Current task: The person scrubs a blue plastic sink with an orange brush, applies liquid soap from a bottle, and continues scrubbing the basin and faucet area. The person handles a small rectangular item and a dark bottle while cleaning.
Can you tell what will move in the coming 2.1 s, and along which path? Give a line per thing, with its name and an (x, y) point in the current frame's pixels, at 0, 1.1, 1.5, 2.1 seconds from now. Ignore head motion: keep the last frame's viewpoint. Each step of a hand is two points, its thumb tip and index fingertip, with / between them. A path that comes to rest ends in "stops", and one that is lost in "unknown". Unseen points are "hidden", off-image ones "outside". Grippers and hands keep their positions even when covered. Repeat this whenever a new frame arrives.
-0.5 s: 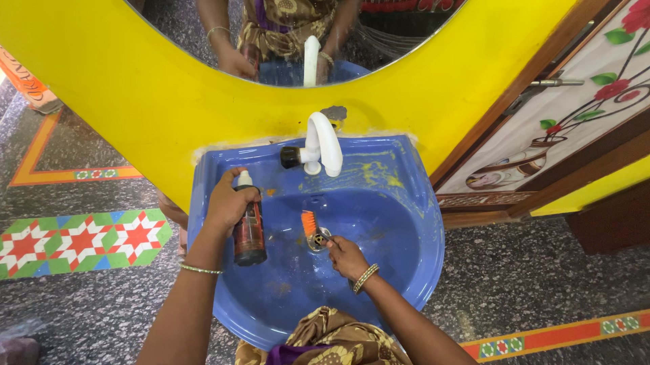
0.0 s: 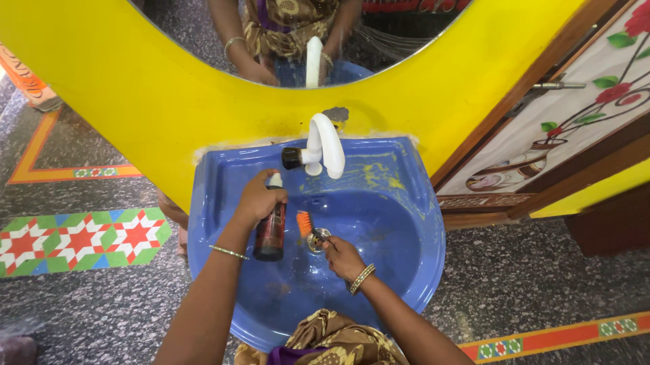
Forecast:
dark spray bottle with white nozzle: (270, 223) (209, 226) (206, 252) (195, 273)
orange-bristled scrub brush: (308, 227) (287, 178) (269, 173) (250, 164)
left hand: (285, 198)/(279, 172) (218, 196)/(210, 171) (215, 239)/(178, 206) (210, 264)/(164, 243)
right hand: (324, 244)/(318, 246) (303, 204)/(297, 184) (285, 195)/(281, 177) (260, 180)/(259, 173)

